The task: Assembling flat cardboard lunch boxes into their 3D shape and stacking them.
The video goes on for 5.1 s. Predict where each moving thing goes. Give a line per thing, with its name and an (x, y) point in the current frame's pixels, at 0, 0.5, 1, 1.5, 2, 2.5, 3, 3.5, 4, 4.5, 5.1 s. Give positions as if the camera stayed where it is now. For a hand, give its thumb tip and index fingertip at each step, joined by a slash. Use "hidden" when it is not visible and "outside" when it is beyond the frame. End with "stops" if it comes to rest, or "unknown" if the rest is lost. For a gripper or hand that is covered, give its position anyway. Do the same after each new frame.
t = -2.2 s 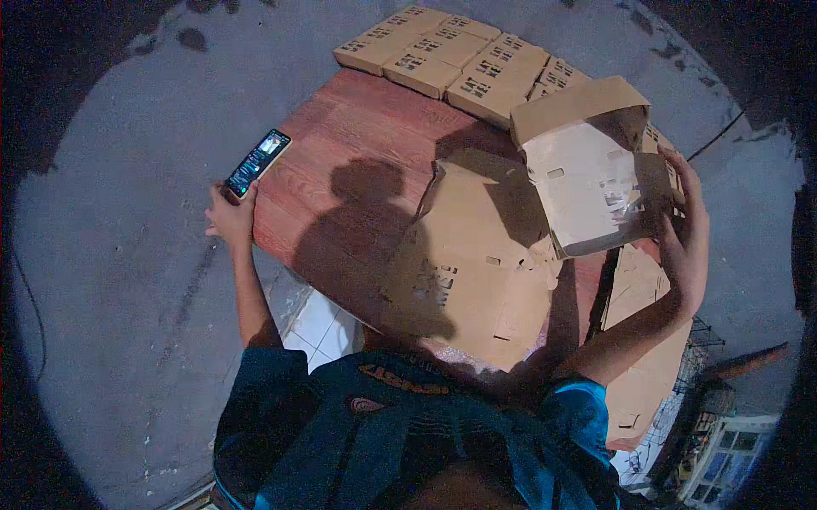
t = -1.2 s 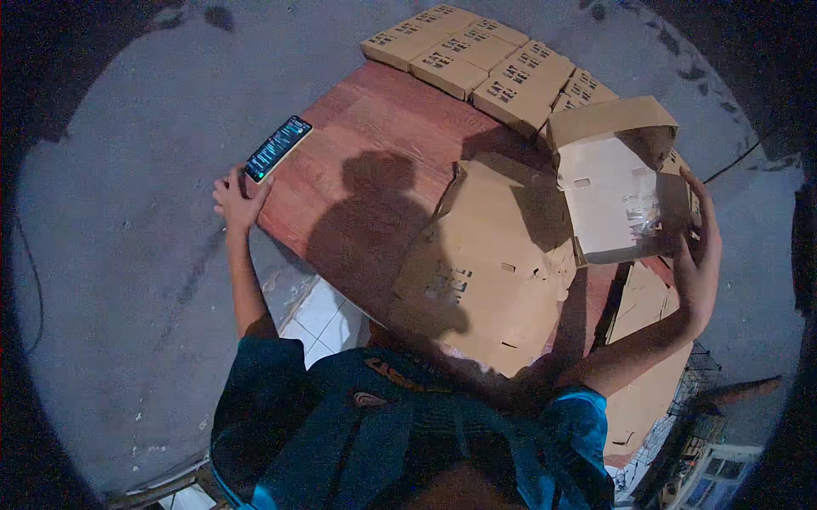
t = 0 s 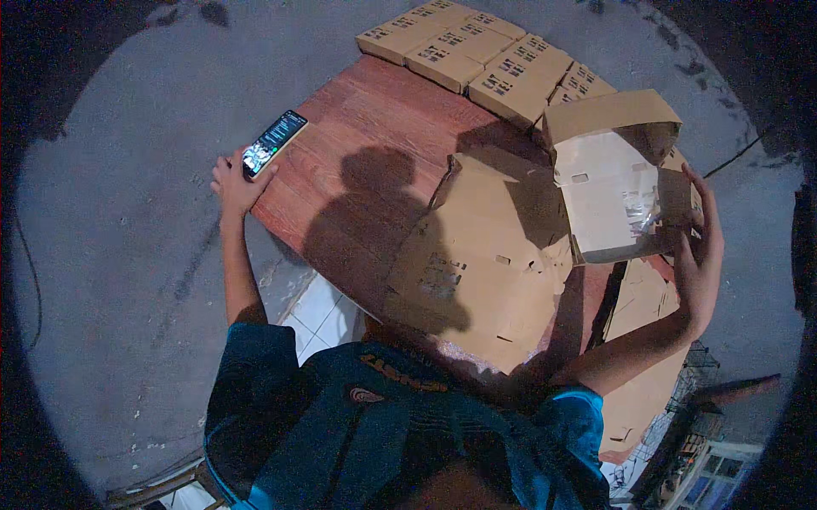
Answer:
left hand: (273, 170)/(245, 147) (275, 169)/(252, 147) (275, 169)/(251, 148) (274, 169)/(252, 150) (272, 172)/(250, 154) (273, 173)/(256, 161) (271, 171)/(246, 153) (269, 171)/(250, 166) (269, 171)/(253, 164) (266, 168)/(240, 151) (258, 165)/(243, 164)

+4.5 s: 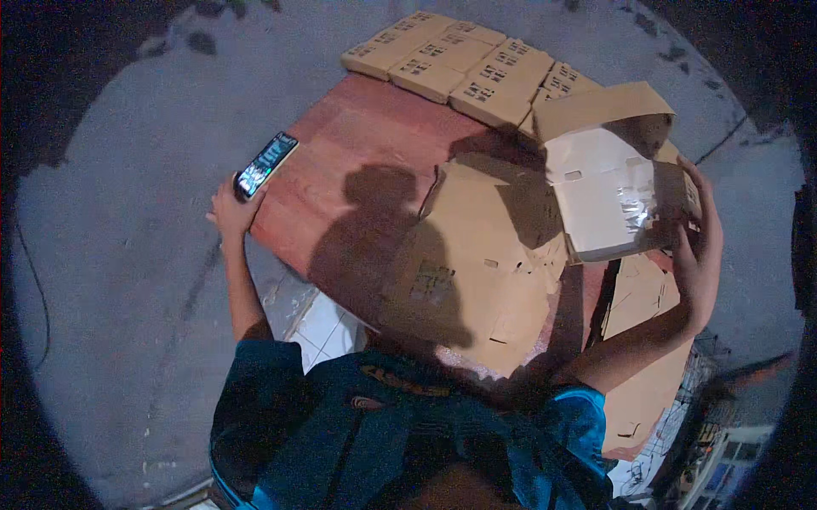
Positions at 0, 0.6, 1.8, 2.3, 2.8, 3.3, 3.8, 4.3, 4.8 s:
left hand: (263, 189)/(237, 173) (255, 187)/(241, 186) (261, 201)/(240, 181) (263, 203)/(237, 183) (264, 204)/(237, 180) (265, 205)/(238, 180) (266, 202)/(246, 177) (267, 203)/(252, 181) (267, 202)/(251, 181)

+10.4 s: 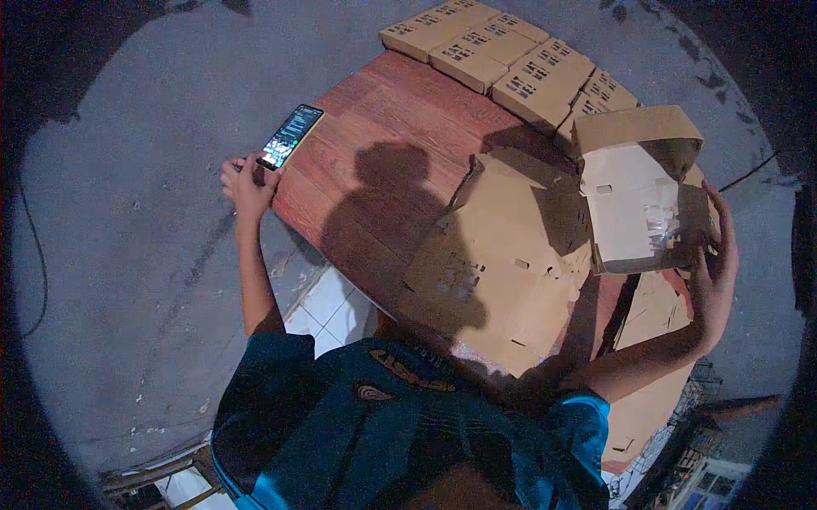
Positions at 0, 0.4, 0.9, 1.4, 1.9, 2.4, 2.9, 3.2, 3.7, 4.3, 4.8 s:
left hand: (278, 171)/(260, 156) (278, 172)/(260, 155) (279, 166)/(266, 141) (287, 163)/(267, 139) (288, 162)/(266, 140) (288, 165)/(267, 141) (284, 176)/(268, 160) (285, 174)/(271, 159) (285, 175)/(268, 156) (284, 170)/(261, 149) (293, 162)/(268, 138)

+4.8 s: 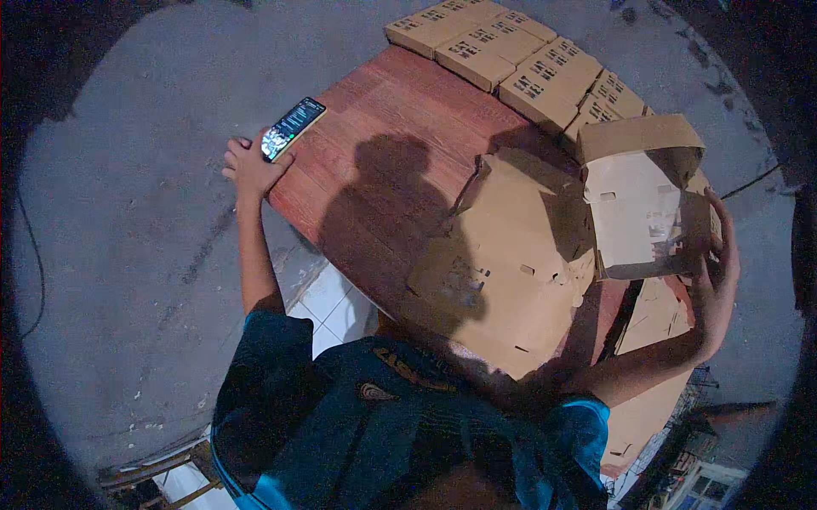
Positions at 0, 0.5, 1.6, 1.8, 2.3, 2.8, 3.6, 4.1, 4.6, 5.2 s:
left hand: (292, 157)/(267, 131) (293, 157)/(265, 131) (290, 159)/(268, 132) (290, 159)/(269, 131) (289, 162)/(280, 134) (289, 160)/(277, 136) (288, 157)/(281, 133) (288, 150)/(253, 130) (286, 149)/(249, 132) (282, 150)/(244, 129)

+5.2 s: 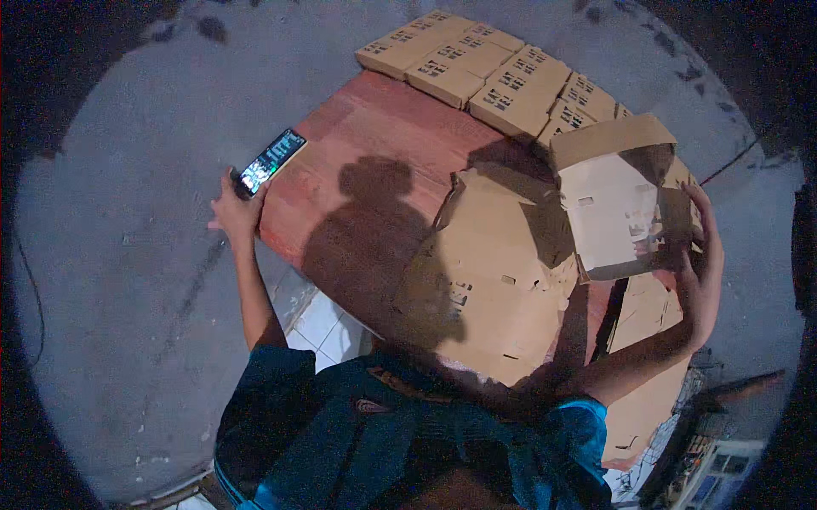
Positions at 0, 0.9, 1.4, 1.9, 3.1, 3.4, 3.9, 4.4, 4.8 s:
open brown cardboard lunch box with white interior: (623, 204) (634, 207) (632, 207) (632, 207) (673, 153) (654, 140) (652, 137) (649, 131) (641, 159)
left hand: (266, 183)/(229, 164) (263, 193)/(230, 170) (261, 198)/(234, 180) (263, 192)/(237, 171) (610, 188)/(628, 176) (586, 183)/(595, 151) (592, 193)/(591, 125) (574, 145)/(572, 55) (572, 165)/(598, 56)
right hand: (681, 245)/(694, 189) (688, 244)/(704, 193) (686, 249)/(700, 199) (688, 249)/(704, 200) (701, 210)/(724, 172) (695, 211)/(715, 168) (687, 211)/(707, 179) (636, 207)/(684, 190) (646, 226)/(695, 214)

